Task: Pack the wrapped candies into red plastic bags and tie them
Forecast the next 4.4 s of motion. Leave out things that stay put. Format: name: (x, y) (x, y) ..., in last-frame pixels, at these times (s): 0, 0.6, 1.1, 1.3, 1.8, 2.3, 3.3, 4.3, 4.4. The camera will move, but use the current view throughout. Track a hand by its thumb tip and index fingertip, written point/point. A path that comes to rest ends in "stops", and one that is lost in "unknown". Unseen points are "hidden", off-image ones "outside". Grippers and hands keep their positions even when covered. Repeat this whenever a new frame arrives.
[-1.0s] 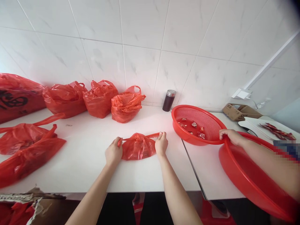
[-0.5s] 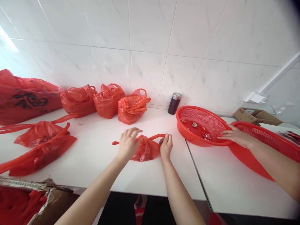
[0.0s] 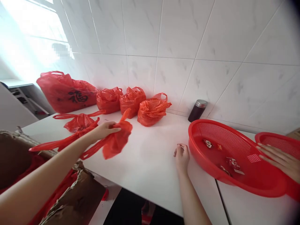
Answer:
small filled red plastic bag: (117, 139) (87, 137) stops
small filled red plastic bag: (80, 122) (80, 122) (80, 122) (80, 122) (76, 128) (64, 125) (87, 130) (84, 128) (84, 128)
left hand: (122, 129)/(119, 131) (82, 118)/(80, 114) (75, 116)/(74, 114) (79, 118)/(79, 114) (77, 126)/(74, 126) (67, 119)/(62, 117) (88, 126)/(80, 122) (103, 125)/(98, 118) unknown

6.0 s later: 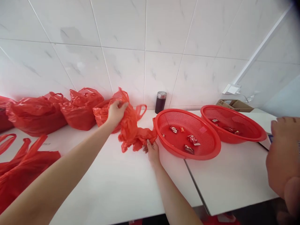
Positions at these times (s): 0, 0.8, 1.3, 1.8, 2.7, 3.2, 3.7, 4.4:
thin red plastic bag: (136, 139) (127, 148) (137, 142) (133, 145) (127, 182) (122, 190) (131, 184) (134, 183)
crumpled red plastic bag: (127, 116) (129, 126) (117, 111) (141, 108) stops
small crumpled red plastic bag: (148, 134) (149, 119) (146, 119) stops
left hand: (131, 105)/(130, 106) (124, 137)/(125, 133) (115, 110)/(116, 110) unknown
right hand: (146, 140)/(145, 142) (142, 144)/(142, 144) (142, 149)/(140, 145) (145, 154)/(141, 154) (127, 186)/(129, 168) (137, 185)/(138, 172) (170, 169)/(172, 166) (166, 183)/(158, 180)

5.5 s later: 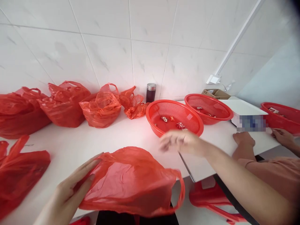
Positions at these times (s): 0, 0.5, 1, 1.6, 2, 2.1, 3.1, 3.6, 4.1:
thin red plastic bag: (131, 182) (133, 174) (134, 166) (140, 155) (139, 156) (140, 156) (138, 160) stops
dark red candy with white logo: (165, 119) (165, 119) (164, 117) (134, 153) stops
dark red wrapped candy: hidden hidden hidden (145, 137) (123, 175) stops
bunch of red and white candies: (181, 126) (181, 126) (181, 126) (181, 126) (181, 126) hidden hidden (176, 126) (149, 143)
right hand: (168, 147)/(158, 142) (158, 127)/(156, 126) (163, 117)/(163, 116) (141, 139)/(143, 138) (136, 128)/(136, 129) (146, 120)/(145, 119) (157, 119)/(155, 115) (176, 131)/(173, 127) (150, 145)/(138, 135)

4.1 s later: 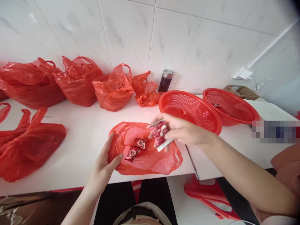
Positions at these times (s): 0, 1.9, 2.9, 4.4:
thin red plastic bag: (145, 150) hidden (130, 155) (128, 157)
bunch of red and white candies: (160, 134) (143, 142) (143, 142) hidden
small orange-red wrapped candy: (184, 112) (175, 115) (131, 148) hidden
right hand: (164, 137)/(151, 125) (168, 117)/(171, 113) (163, 141)/(161, 131) (152, 151)/(146, 145)

